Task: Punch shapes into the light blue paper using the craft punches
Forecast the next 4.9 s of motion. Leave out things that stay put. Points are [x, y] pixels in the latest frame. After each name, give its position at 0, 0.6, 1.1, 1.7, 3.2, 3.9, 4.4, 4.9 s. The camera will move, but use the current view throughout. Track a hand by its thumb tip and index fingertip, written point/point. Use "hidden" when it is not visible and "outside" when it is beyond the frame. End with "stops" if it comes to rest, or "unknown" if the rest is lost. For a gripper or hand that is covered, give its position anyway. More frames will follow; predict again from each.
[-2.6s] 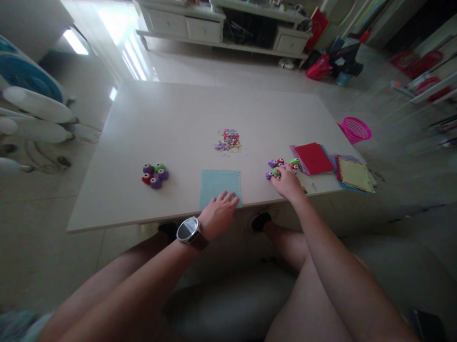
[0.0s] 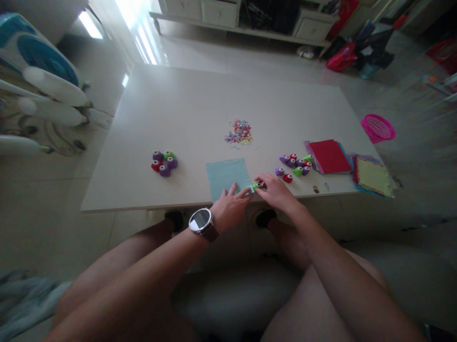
green craft punch: [256, 185] [254, 188] [252, 189] [252, 188] [259, 183] [264, 183] [266, 180] [264, 178]
left hand: [238, 211]/[256, 198] [240, 207]/[247, 196] [238, 208]/[246, 196] [237, 206]/[252, 187] [236, 199]/[247, 193] [236, 198]/[243, 193] [236, 199]/[243, 195] [240, 194]/[246, 187]
right hand: [257, 189]/[254, 184] [255, 185]/[255, 185] [253, 186]/[253, 187] [252, 186]/[251, 185] [257, 186]/[257, 182] [267, 187]/[256, 185] [268, 181]/[261, 171] [265, 183]/[261, 173]

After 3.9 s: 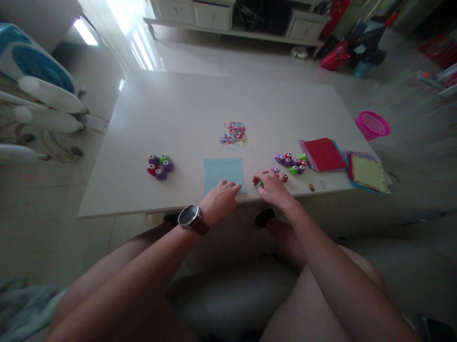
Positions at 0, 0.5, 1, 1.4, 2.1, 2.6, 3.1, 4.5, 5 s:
green craft punch: [260, 183] [262, 180] [259, 178] [243, 180] [198, 179] hidden hidden [181, 171] [181, 171]
red craft punch: [284, 178] [284, 178] [284, 178] [284, 178] [284, 178] [284, 178] [284, 178] [282, 178] [269, 188]
left hand: [232, 199]/[240, 193] [233, 200]/[239, 195] [236, 194]/[242, 187] [246, 182]/[243, 178] [191, 178]/[199, 177] [198, 178]/[206, 174] [197, 180]/[199, 175] [234, 199]/[242, 199] [234, 197]/[240, 200]
right hand: [263, 187]/[253, 185] [264, 181]/[257, 171] [261, 182]/[256, 173] [245, 185]/[241, 177] [215, 244]/[210, 241] [215, 242]/[212, 238] [216, 243]/[213, 240] [278, 182]/[280, 180] [269, 189]/[265, 185]

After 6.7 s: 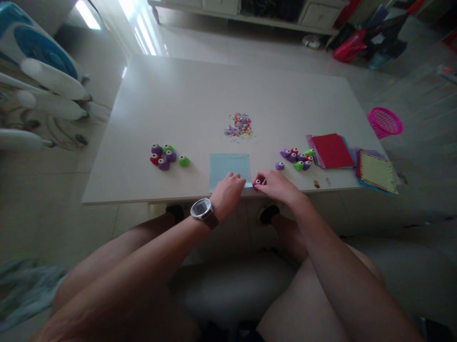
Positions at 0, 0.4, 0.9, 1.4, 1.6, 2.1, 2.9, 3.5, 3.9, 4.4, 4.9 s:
red craft punch: [258, 182] [257, 183] [254, 184] [254, 186] [254, 187] [251, 185] [253, 182] [256, 180] [262, 173] stops
left hand: [239, 187]/[241, 192] [238, 187]/[241, 192] [238, 188]/[242, 191] [238, 192]/[243, 195] [237, 193]/[242, 196] [237, 192]/[243, 193] [237, 195]/[252, 185] [234, 194]/[249, 178] [234, 193]/[245, 184] stops
right hand: [257, 186]/[256, 186] [257, 185]/[256, 185] [254, 187]/[252, 187] [253, 186]/[252, 187] [253, 188]/[252, 188] [250, 185]/[250, 186] [251, 188]/[251, 183] [255, 180]/[258, 178] [263, 177]/[259, 176] [268, 179]/[256, 174] [260, 178]/[249, 170]

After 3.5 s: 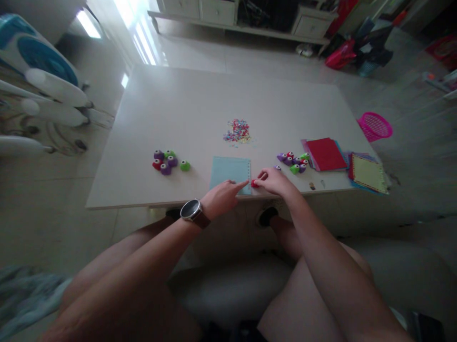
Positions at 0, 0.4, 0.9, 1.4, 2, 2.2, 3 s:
red craft punch: [255, 183] [260, 176] [260, 176] [261, 178] [261, 179] [249, 175] hidden
left hand: [234, 197]/[249, 181] [234, 196]/[244, 187] [234, 194]/[242, 188] [233, 195]/[242, 189] [236, 196]/[245, 190] [244, 179]/[242, 175] [197, 175]/[203, 178]
right hand: [254, 183]/[257, 181] [261, 180]/[258, 179] [267, 182]/[255, 178] [259, 181]/[248, 173] [265, 179]/[257, 177] [249, 180]/[244, 170] [221, 217]/[216, 217]

